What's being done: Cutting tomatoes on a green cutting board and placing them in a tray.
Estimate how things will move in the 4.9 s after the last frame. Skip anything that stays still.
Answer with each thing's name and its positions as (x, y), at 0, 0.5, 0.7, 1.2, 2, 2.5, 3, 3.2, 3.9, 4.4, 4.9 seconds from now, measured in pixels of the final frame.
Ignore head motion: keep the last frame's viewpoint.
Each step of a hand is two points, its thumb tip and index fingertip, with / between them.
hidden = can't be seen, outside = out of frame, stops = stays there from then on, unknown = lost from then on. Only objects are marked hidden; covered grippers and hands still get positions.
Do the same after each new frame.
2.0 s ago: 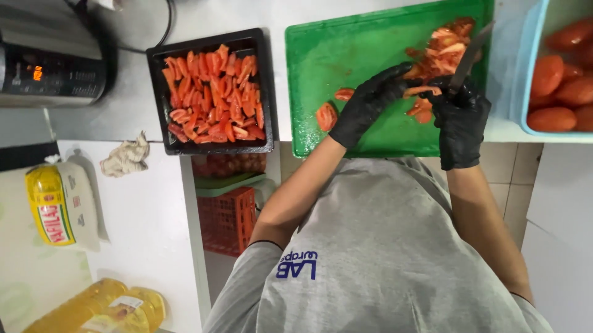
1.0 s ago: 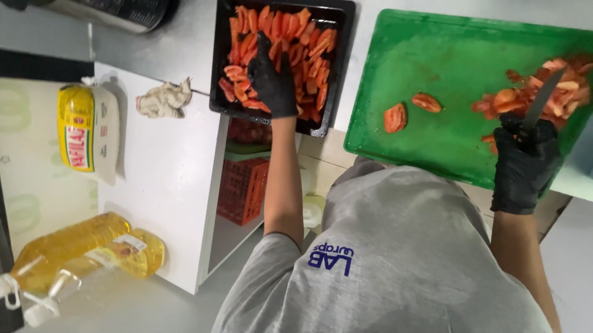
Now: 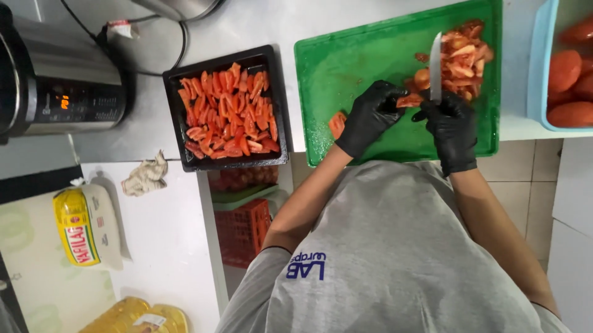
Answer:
kitchen knife with dark handle: (435, 93) (463, 82) (469, 79) (483, 97) (501, 92) (504, 88) (491, 97) (495, 99) (486, 103) (485, 110) (509, 79)
tomato wedge: (410, 100) (423, 103) (427, 104) (423, 78) (446, 57) (445, 57) (439, 58) (442, 59) (442, 59) (436, 59) (434, 63)
left hand: (403, 109)/(405, 92) (410, 100)/(412, 96) (412, 102)/(416, 99) (414, 88)/(417, 73) (437, 76)/(437, 57) (436, 75)/(435, 56) (429, 74)/(428, 57) (431, 75)/(430, 58) (430, 69)/(433, 53) (425, 65)/(431, 53) (426, 71)/(437, 57)
right hand: (424, 105)/(423, 102) (444, 100)/(448, 92) (454, 97)/(455, 86) (503, 133)/(492, 83) (503, 125)/(509, 83) (504, 122)/(509, 81) (504, 126)/(503, 83) (505, 125)/(503, 85) (502, 126)/(498, 86) (496, 131)/(491, 94) (508, 95)/(510, 61)

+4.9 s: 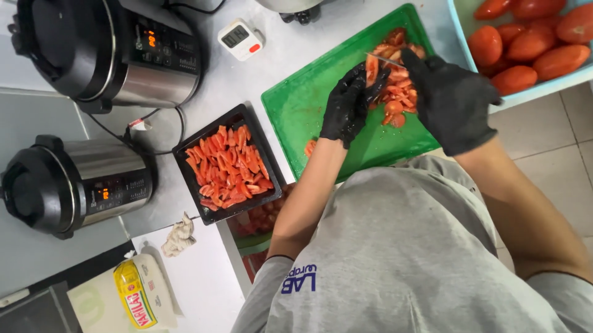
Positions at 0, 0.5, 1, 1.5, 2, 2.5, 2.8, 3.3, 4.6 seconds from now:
kitchen knife with dark handle: (410, 69) (414, 80) (412, 80) (417, 79) (410, 82) (412, 83) (415, 85) (406, 74) (415, 89)
tomato wedge: (372, 69) (372, 68) (372, 66) (375, 65) (370, 66) (370, 65) (370, 64) (390, 75) (375, 96)
left hand: (361, 79)/(369, 65) (366, 75)/(364, 62) (371, 73)/(367, 61) (372, 70)/(369, 59) (372, 73)/(364, 59) (372, 75)/(362, 58) (369, 76)/(358, 57) (372, 77)/(371, 66) (368, 101)/(365, 85)
right hand: (417, 82)/(402, 55) (427, 93)/(414, 66) (432, 92)/(416, 66) (436, 96)/(419, 67) (428, 94)/(411, 66) (429, 97)/(414, 69) (431, 100)/(416, 71) (397, 79)/(395, 58) (399, 100)/(397, 81)

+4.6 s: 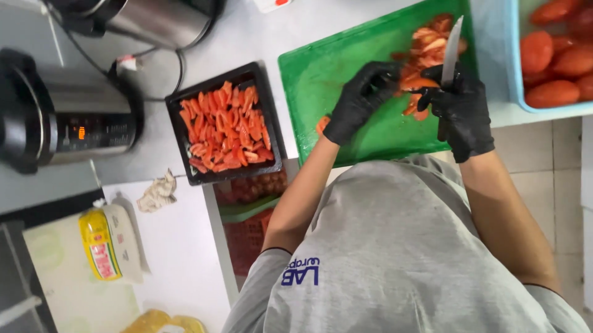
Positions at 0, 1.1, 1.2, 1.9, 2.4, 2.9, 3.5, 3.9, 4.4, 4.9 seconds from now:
kitchen knife with dark handle: (447, 83) (414, 99) (417, 100) (401, 114) (367, 126) (360, 130) (371, 131) (357, 128) (361, 124) (353, 122)
tomato wedge: (404, 84) (223, 122) hidden hidden hidden hidden hidden hidden hidden hidden
tomato chunk: (322, 125) (322, 125) (322, 125) (327, 122) (331, 114) (343, 110) (342, 115) (338, 115) (340, 109) (340, 109)
left hand: (395, 88)/(395, 69) (225, 113)/(220, 113) (227, 108)/(223, 115) (332, 126)/(321, 112) (334, 130)/(317, 114) (338, 133)/(349, 118) (336, 133)/(347, 119) (341, 130)/(345, 120) (335, 131)/(346, 115) (337, 128)/(345, 115)
right hand: (427, 92)/(428, 72) (402, 114)/(402, 105) (406, 114)/(407, 107) (399, 121)/(395, 114) (375, 141)/(362, 120) (384, 147)/(355, 126) (396, 146)/(371, 128) (386, 143)/(355, 124) (391, 139)/(357, 123) (380, 145)/(350, 119)

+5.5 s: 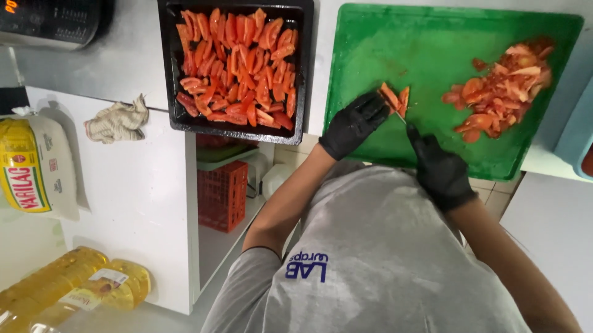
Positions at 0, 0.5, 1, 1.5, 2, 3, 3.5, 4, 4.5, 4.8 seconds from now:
kitchen knife with dark handle: (409, 127) (418, 146) (397, 126) (389, 119) (424, 150) (514, 104) (575, 110) (583, 117) (566, 110) (560, 112)
tomato chunk: (385, 100) (385, 109) (382, 109) (382, 110) (384, 107) (490, 107) (503, 79) (509, 77) (505, 77) (505, 78)
left hand: (372, 119)/(390, 108) (370, 117)/(384, 101) (377, 109)/(392, 103) (377, 107)/(393, 99) (389, 103)/(393, 101) (474, 120)/(491, 96) (496, 88)/(499, 68) (501, 90)/(510, 69) (500, 80)/(503, 69) (503, 76)/(503, 61)
right hand: (423, 156)/(410, 127) (443, 177)/(421, 146) (417, 152)/(398, 127) (405, 146)/(388, 120) (440, 178)/(427, 149) (498, 118)/(509, 112) (567, 130)/(575, 119) (587, 151)/outside (565, 147)/(577, 103) (557, 149)/(570, 114)

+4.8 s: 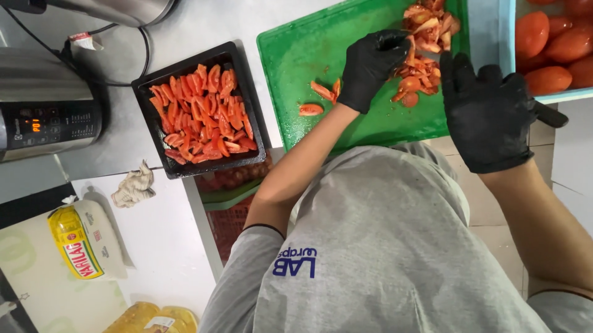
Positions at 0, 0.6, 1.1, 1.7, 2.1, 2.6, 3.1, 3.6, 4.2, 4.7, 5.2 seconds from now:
kitchen knife with dark handle: (448, 61) (450, 60) (451, 59) (455, 59) (452, 58) (450, 62) (448, 68) (443, 81) (438, 83) (419, 103) (406, 100)
tomato chunk: (410, 48) (415, 43) (415, 46) (415, 45) (415, 38) (418, 32) (412, 39) (411, 42) (408, 37) hidden hidden
left hand: (406, 48)/(403, 35) (411, 45)/(409, 35) (409, 42)/(409, 34) (410, 41)/(409, 35) (411, 37)/(408, 27) (408, 33)/(408, 20) (402, 42)/(412, 24) (403, 37)/(404, 20) (400, 34)/(403, 21) (224, 110)/(224, 109) (268, 113)/(267, 109)
right hand: (464, 93)/(454, 60) (468, 90)/(459, 55) (469, 88)/(461, 50) (474, 88)/(464, 57) (468, 85)/(458, 47) (465, 90)/(457, 57) (464, 99)/(451, 63) (459, 107)/(449, 77) (454, 122)/(438, 86) (436, 121)/(421, 103) (420, 117)/(405, 95)

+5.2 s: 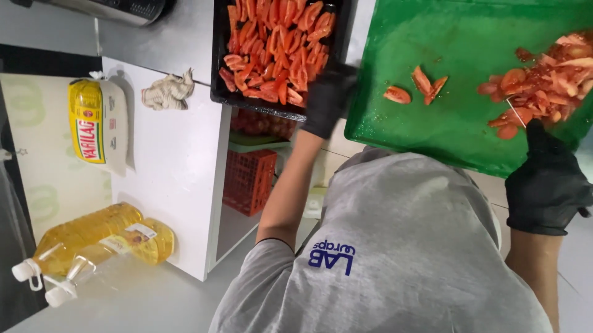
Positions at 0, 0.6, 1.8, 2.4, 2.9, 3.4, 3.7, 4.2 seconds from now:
kitchen knife with dark handle: (528, 130) (513, 131) outside (584, 114) (578, 118) (582, 122) (582, 117) (572, 126)
thin tomato slice: (397, 94) (418, 101) (550, 84) (546, 81) (534, 79) (531, 83) (534, 81) (528, 85)
left hand: (354, 79)/(354, 74) (415, 112)/(414, 95) (543, 66)/(551, 57) (524, 82)/(547, 64) (530, 69)/(540, 57) (529, 73)/(538, 62) (532, 74)/(539, 62) (524, 74)/(538, 62)
right hand: (532, 154)/(532, 125) (514, 153)/(504, 132) outside (580, 146)/outside (572, 148)/outside (575, 148)/outside (576, 144)/(592, 117) (572, 156)/(583, 123)

